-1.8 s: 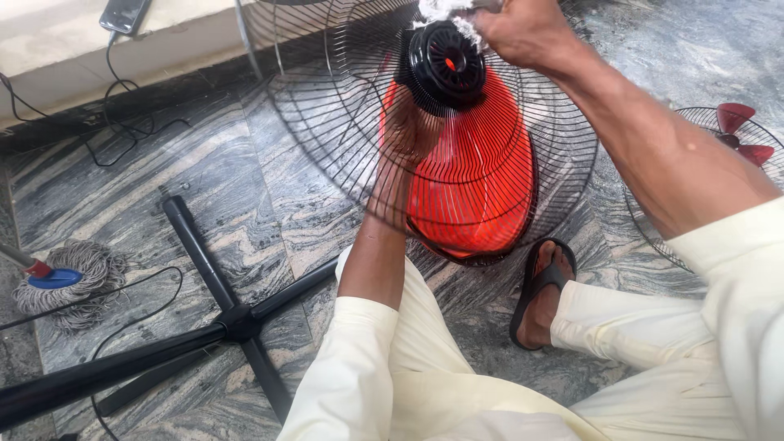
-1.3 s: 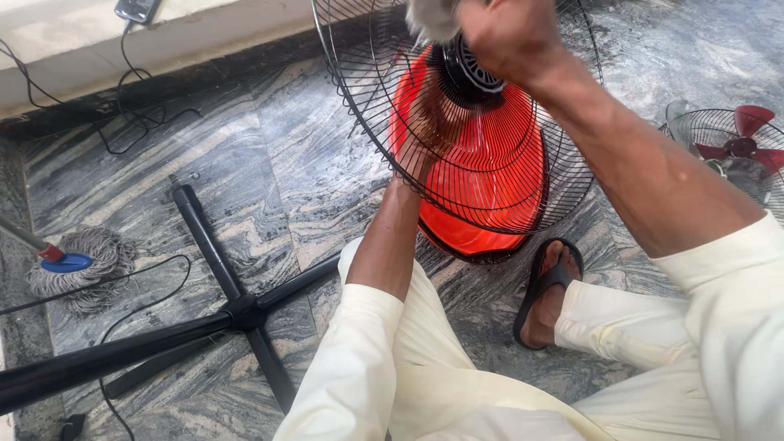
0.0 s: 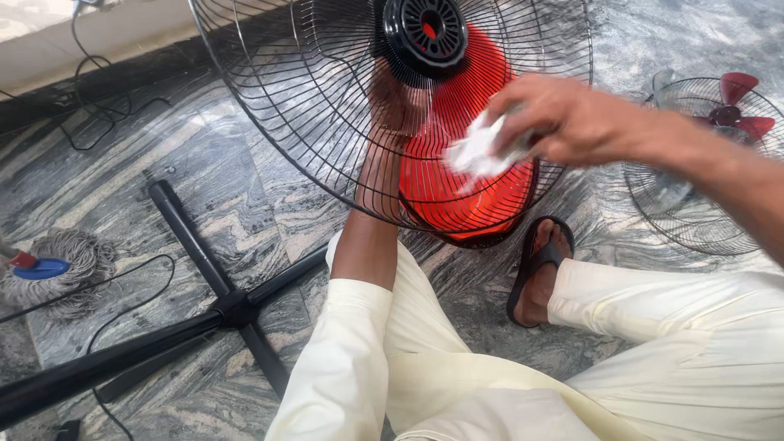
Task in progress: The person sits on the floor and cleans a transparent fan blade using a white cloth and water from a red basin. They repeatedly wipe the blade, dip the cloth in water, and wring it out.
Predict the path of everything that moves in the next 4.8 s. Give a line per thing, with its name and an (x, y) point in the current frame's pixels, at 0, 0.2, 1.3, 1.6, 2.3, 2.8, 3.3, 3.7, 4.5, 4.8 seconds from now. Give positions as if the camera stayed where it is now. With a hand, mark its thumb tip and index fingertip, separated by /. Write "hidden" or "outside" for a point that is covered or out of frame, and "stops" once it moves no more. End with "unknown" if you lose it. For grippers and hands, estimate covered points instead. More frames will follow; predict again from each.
black wire fan grille: (423, 34) (419, 36) (475, 64) (467, 51) (417, 30) (456, 1) outside outside hidden hidden
white cloth: (485, 147) (560, 28) outside (487, 187) (616, 126) (590, 119) outside outside (520, 63) (542, 60)
left hand: (390, 56)/(410, 37) (395, 56)/(416, 35) (416, 70)/(423, 27) (408, 68)/(419, 28) (387, 49)/(406, 15) (405, 36)/(424, 21) (405, 16)/(410, 23) (425, 9)/(434, 18) (523, 23)/(522, 28) (543, 25)/(540, 32)
right hand: (523, 147)/(494, 157) (574, 60)/(541, 60) outside (530, 181)/(491, 197) (607, 64)/(576, 85) (593, 75)/(579, 82) outside outside (569, 53)/(562, 42) (644, 188)/(621, 200)

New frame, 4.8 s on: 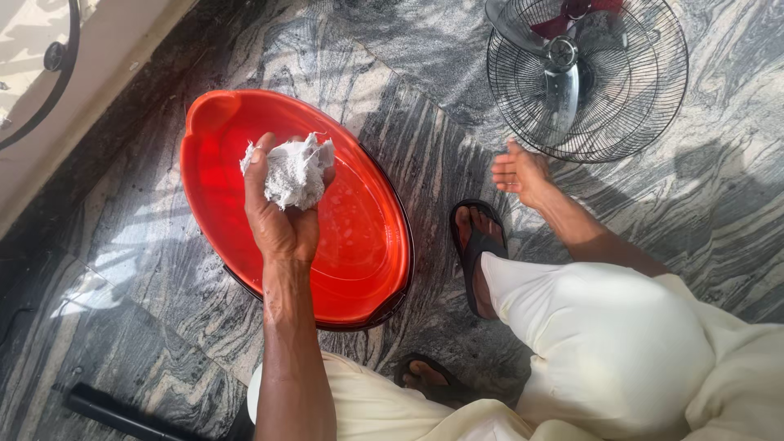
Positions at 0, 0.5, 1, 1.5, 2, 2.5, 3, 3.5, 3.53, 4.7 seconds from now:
white cloth: (292, 172) (297, 177) (284, 178) (269, 213) (272, 194) (281, 178) (311, 239) (197, 202) (206, 200) (302, 179)
transparent fan blade: (560, 53) (553, 50) (473, 33) (188, 190) (185, 195) (151, 221) (205, 199) (219, 193) (223, 193) (193, 227)
left hand: (254, 155)/(271, 134) (264, 161)/(277, 145) (250, 161)/(261, 143) (241, 199)/(232, 172) (236, 224)/(204, 200) (178, 229)/(131, 229) (207, 213)/(199, 201) (247, 204)/(207, 191) (248, 205)/(207, 192) (215, 238)/(157, 220)
right hand: (509, 140)/(498, 158) (554, 113)/(558, 109) (498, 118)/(497, 102) (314, 202)/(302, 202) (275, 198)/(260, 186) (291, 217)/(273, 187) (320, 248)/(292, 237) (229, 204)/(197, 195) (231, 202)/(203, 190) (307, 200)/(291, 189)

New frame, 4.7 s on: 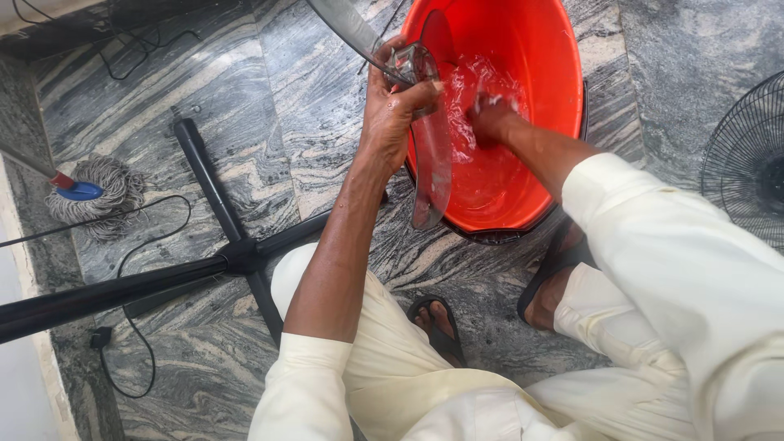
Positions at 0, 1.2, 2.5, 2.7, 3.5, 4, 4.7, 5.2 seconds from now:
white cloth: (490, 103) (487, 51) (485, 89) (493, 140) (499, 90) (483, 177) (470, 50) (431, 26)
transparent fan blade: (414, 67) (448, 61) (440, 35) (420, 28) (430, 40) (412, 29) (452, 57) (461, 52)
left hand: (433, 94)/(401, 37) (468, 70)/(441, 29) (443, 40)/(410, 3) (433, 35)/outside (427, 45)/(405, 11) (414, 36)/(390, 2) (441, 28)/(474, 22) (501, 56)/(501, 51)
right hand: (477, 123)/(472, 103) (499, 68)/(481, 37) (485, 119)/(475, 91) (490, 153)/(487, 130) (493, 97)/(497, 85) (487, 172)/(473, 174) (487, 75)/(476, 46) (440, 53)/(425, 30)

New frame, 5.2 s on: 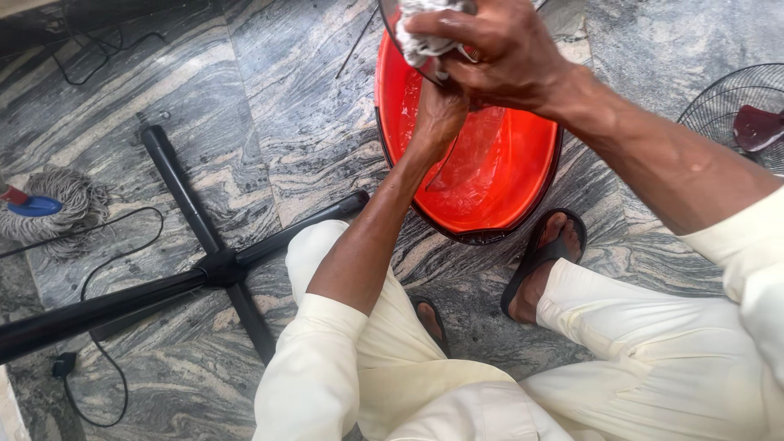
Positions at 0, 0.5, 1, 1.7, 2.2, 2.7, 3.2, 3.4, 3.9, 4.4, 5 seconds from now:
white cloth: (424, 29) (530, 30) (457, 119) (467, 145) (463, 50) (462, 153) (444, 42) (440, 49) (455, 29) (467, 40) (467, 141)
transparent fan blade: (443, 59) (470, 68) (429, 85) (400, 82) (417, 87) (392, 67) (434, 61) (430, 63) (433, 57) (429, 76) (405, 79)
left hand: (482, 62)/(480, 58) (450, 48)/(450, 35) (469, 75)/(402, 34) (398, 52)/(378, 41) (411, 56)/(401, 48) (384, 47)/(363, 32) (410, 40)/(431, 30) (411, 44)/(429, 32) (448, 59)/(434, 29) (437, 73)/(406, 52) (414, 61)/(385, 28)
right hand: (431, 55)/(418, 33) (518, 42)/(505, 21) (463, 119)/(446, 94) (474, 138)/(451, 139) (476, 60)/(453, 37) (460, 150)/(448, 147) (451, 50)/(439, 16) (455, 43)/(440, 21) (456, 18)/(453, 13) (470, 39)/(467, 16) (468, 142)/(460, 135)

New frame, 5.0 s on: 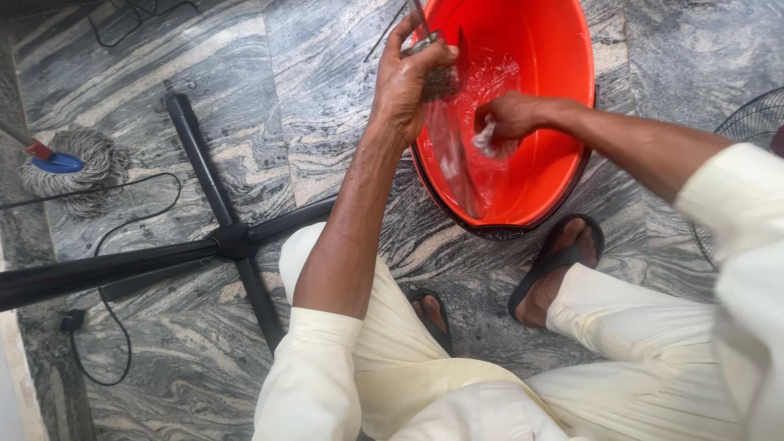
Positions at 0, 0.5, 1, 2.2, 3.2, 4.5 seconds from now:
white cloth: (490, 138) (503, 26) (497, 143) (515, 103) (513, 64) (701, 63)
transparent fan blade: (436, 69) (446, 63) (425, 46) (425, 27) (496, 60) (560, 83)
left hand: (449, 50)/(420, 12) (446, 50)/(428, 12) (434, 45)/(415, 4) (434, 17)/outside (497, 54)/(494, 30) (523, 57)/(557, 69)
right hand: (491, 140)/(484, 132) (513, 35)/(503, 22) (497, 147)/(483, 139) (518, 120)/(515, 98) (529, 69)/(522, 36) (712, 91)/(710, 106)

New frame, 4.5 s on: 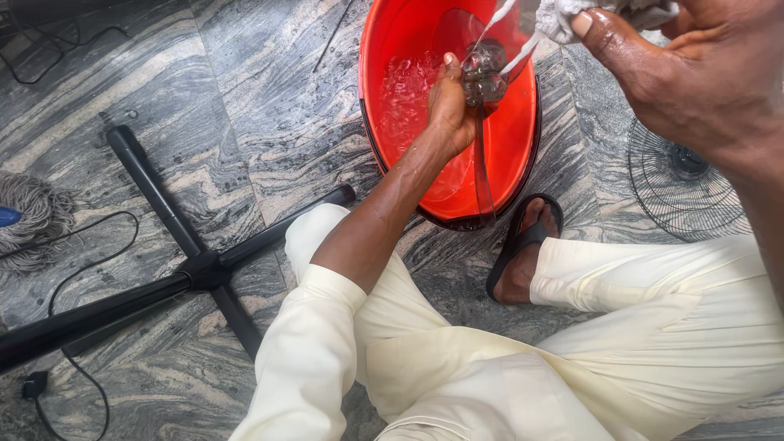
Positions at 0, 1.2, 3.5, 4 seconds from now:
white cloth: (582, 17) (537, 18) (498, 18) (433, 21)
transparent fan blade: (483, 74) (488, 66) (438, 31) (424, 31)
left hand: (447, 54)/(478, 63) (476, 47)/(494, 64) (440, 36)/outside (433, 37)/(434, 24)
right hand: (594, 37)/(597, 53) (604, 4)/(608, 44) outside outside

